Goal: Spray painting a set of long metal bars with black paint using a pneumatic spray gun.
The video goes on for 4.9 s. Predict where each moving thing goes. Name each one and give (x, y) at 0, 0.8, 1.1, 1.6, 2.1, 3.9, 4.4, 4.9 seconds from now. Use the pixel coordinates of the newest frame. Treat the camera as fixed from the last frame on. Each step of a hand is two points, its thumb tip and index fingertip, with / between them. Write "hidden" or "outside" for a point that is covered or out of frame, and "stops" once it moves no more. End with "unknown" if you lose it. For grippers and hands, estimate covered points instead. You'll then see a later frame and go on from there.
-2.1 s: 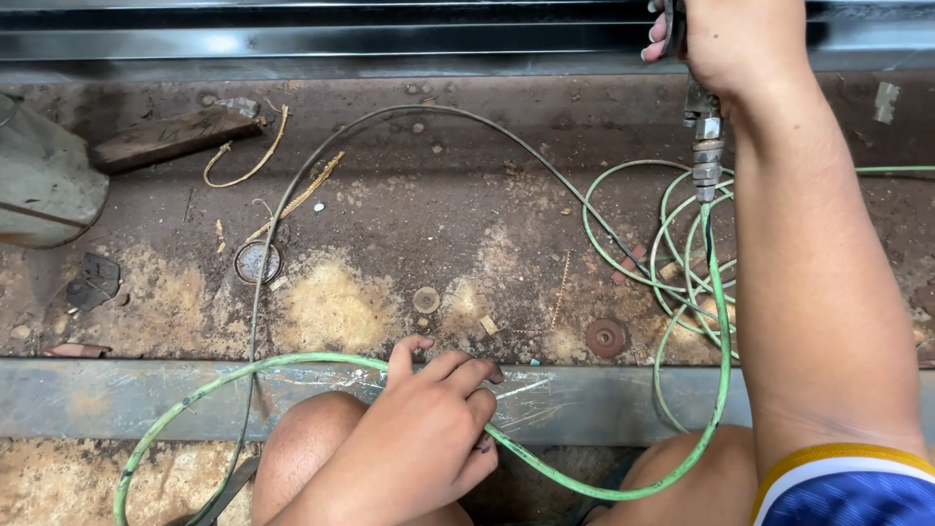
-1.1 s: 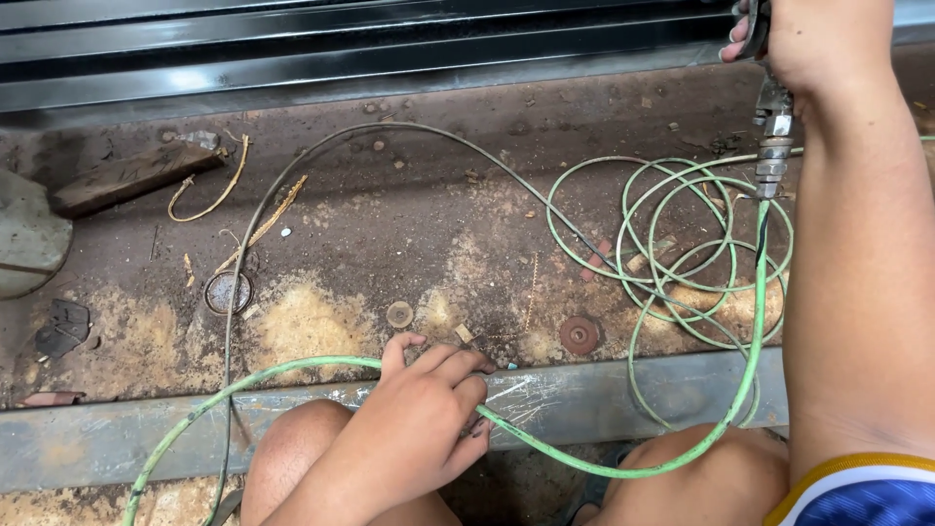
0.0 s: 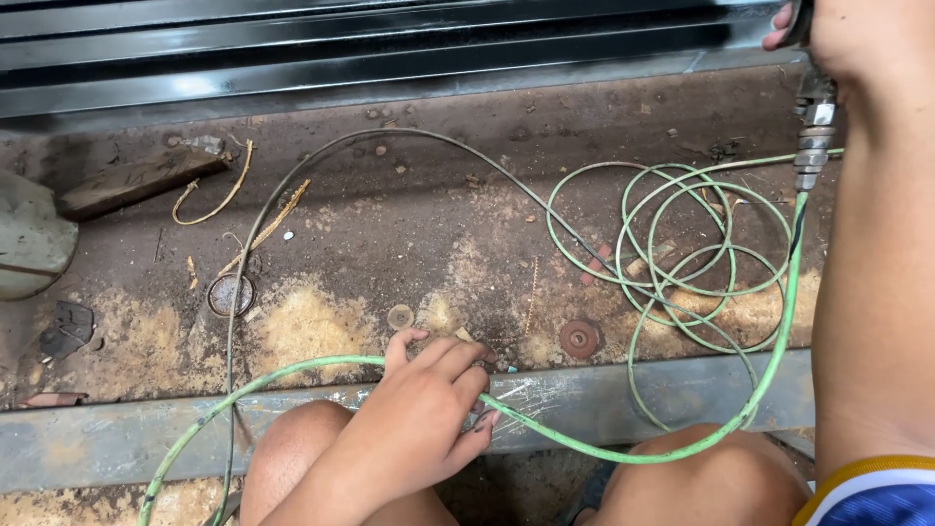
gray metal spray gun with paint cup: (806, 32) (590, 1) outside outside outside hidden hidden hidden
green air hose: (500, 408) (466, 424) (436, 427) (301, 366) (223, 368) (429, 255) (407, 209) (375, 247)
left hand: (496, 420)/(478, 393) (457, 438)/(438, 410) (431, 443)/(416, 412) (299, 362)/(306, 355) (231, 365)/(218, 363) (435, 232)/(408, 242) (418, 191)/(384, 197) (377, 236)/(351, 243)

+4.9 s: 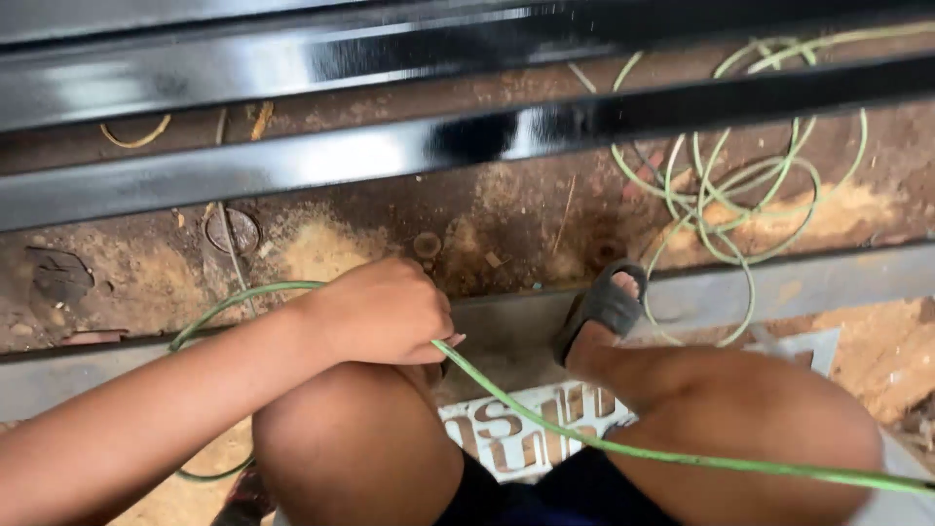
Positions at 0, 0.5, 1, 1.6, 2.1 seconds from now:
gray metal spray gun with paint cup: hidden hidden hidden (744, 177) (790, 137)
green air hose: (453, 357) (485, 393) (468, 394) (470, 417) (471, 397)
left hand: (456, 348)/(421, 340) (449, 388)/(413, 396) (457, 399)/(445, 394) (460, 409)/(407, 427) (461, 407)/(431, 411)
right hand: (636, 269)/(594, 273) outside unknown

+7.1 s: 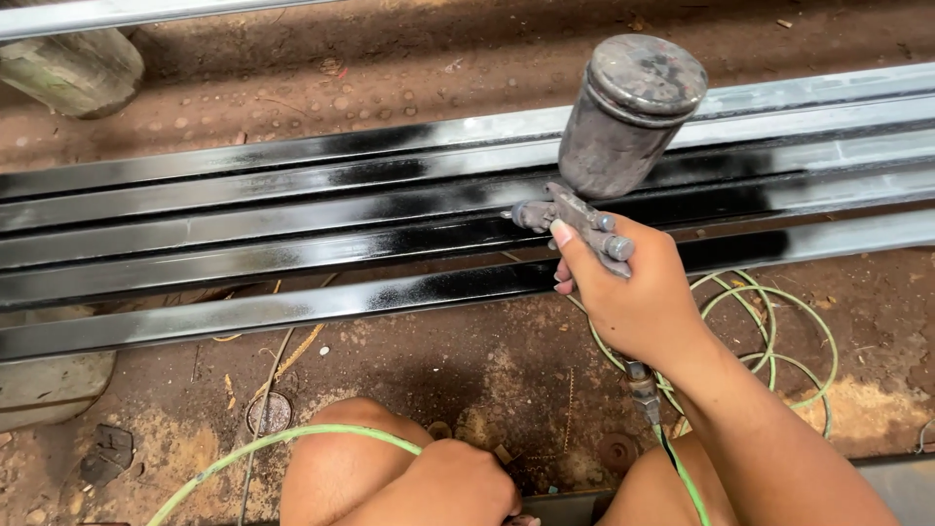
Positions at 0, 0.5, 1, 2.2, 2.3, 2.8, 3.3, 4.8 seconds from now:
gray metal spray gun with paint cup: (584, 209) (667, 208) (719, 206) (886, 193) (885, 193) (842, 197) (747, 198) (532, 226)
green air hose: (392, 440) (408, 438) (415, 432) (415, 418) (415, 415) (419, 425) (418, 427) hidden
left hand: outside/(490, 521) outside/(493, 514) (551, 517)/(494, 506) (564, 493)/(515, 484) (561, 492)/(513, 482) (571, 512)/(514, 498) (571, 517)/(507, 504) unknown
right hand: (563, 231)/(570, 274) (643, 227)/(641, 266) (694, 221)/(686, 260) (849, 205)/(824, 241) (849, 205)/(826, 246) (812, 206)/(789, 263) (723, 212)/(715, 259) (516, 246)/(517, 292)

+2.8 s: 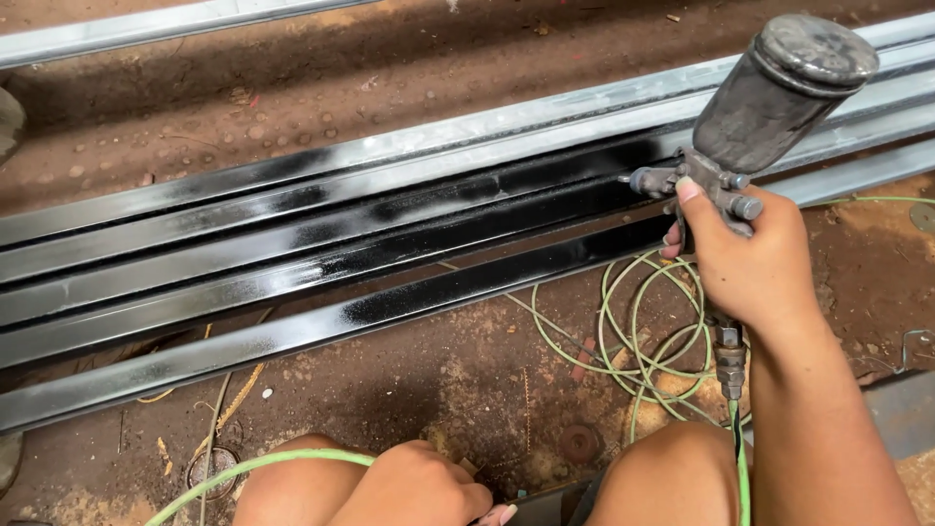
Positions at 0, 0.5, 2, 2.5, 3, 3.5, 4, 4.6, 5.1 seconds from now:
gray metal spray gun with paint cup: (709, 172) (627, 184) (426, 237) (461, 219) (577, 193) (679, 161) (720, 143) (685, 136) (595, 149)
green air hose: (351, 457) (348, 460) hidden hidden (359, 461) (366, 452) (358, 457) (347, 472) (340, 475)
right hand: (686, 184)/(675, 240) (608, 200)/(609, 245) (413, 259)/(422, 305) (450, 238)/(454, 285) (558, 210)/(562, 252) (655, 170)/(651, 205) (695, 148)/(677, 172) (663, 140)/(648, 175) (577, 158)/(574, 196)

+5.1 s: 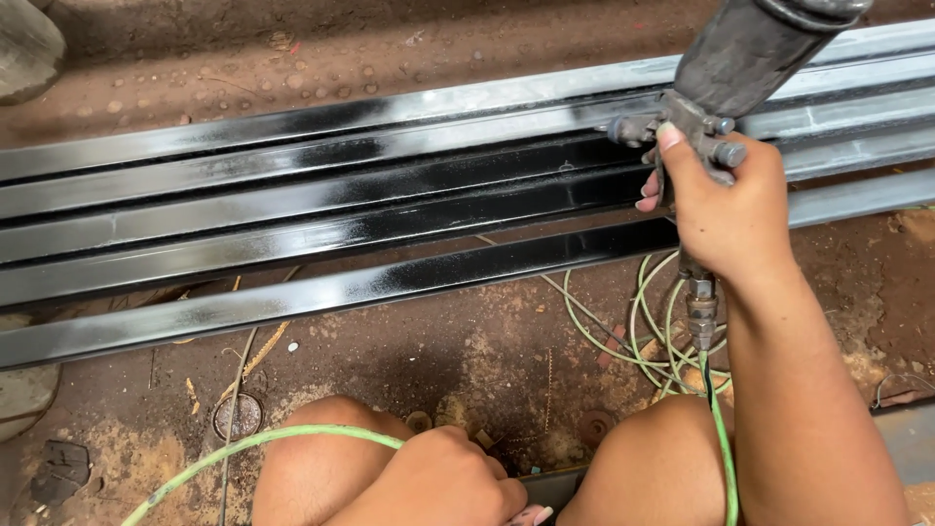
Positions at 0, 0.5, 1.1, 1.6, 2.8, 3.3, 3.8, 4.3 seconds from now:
gray metal spray gun with paint cup: (692, 121) (602, 130) (487, 150) (489, 156) (752, 115) (810, 109) (869, 105) (791, 100)
green air hose: (380, 438) (373, 448) (360, 458) (361, 458) (397, 425) (391, 439) stops
left hand: (545, 519)/(491, 509) (524, 524)/(484, 521) outside (479, 522)/(473, 525) (555, 511)/(496, 504) (556, 524)/(495, 512) (557, 520)/(498, 505) (556, 525)/(493, 515)
right hand: (669, 130)/(658, 173) (580, 143)/(581, 193) (464, 173)/(475, 211) (471, 178)/(481, 219) (721, 119)/(702, 155) (781, 109)/(761, 141) (839, 106)/(807, 138) (763, 105)/(743, 139)

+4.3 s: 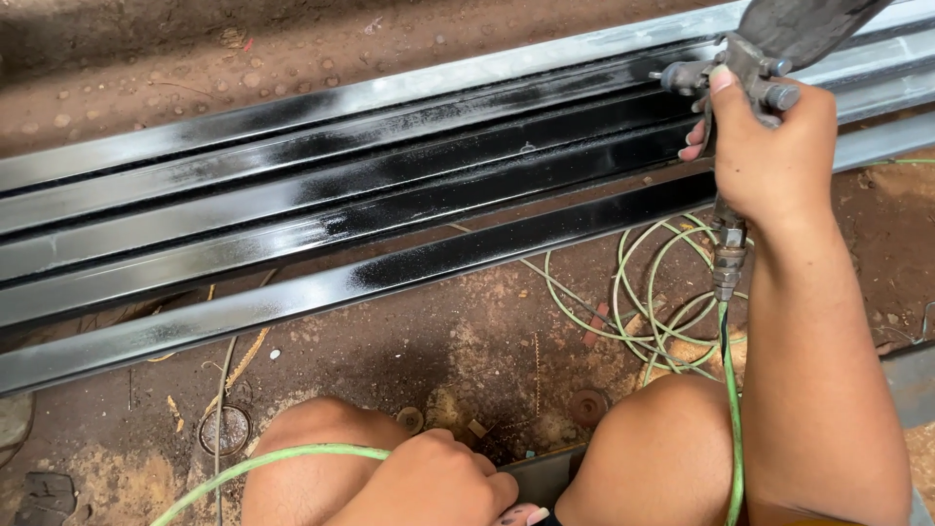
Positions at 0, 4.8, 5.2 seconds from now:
gray metal spray gun with paint cup: (748, 64) (729, 73) (810, 61)
green air hose: (368, 451) (386, 441) (386, 445)
left hand: (541, 517)/(480, 511) outside outside
right hand: (720, 71)/(704, 109) (702, 78)/(700, 109) (784, 57)/(783, 82)

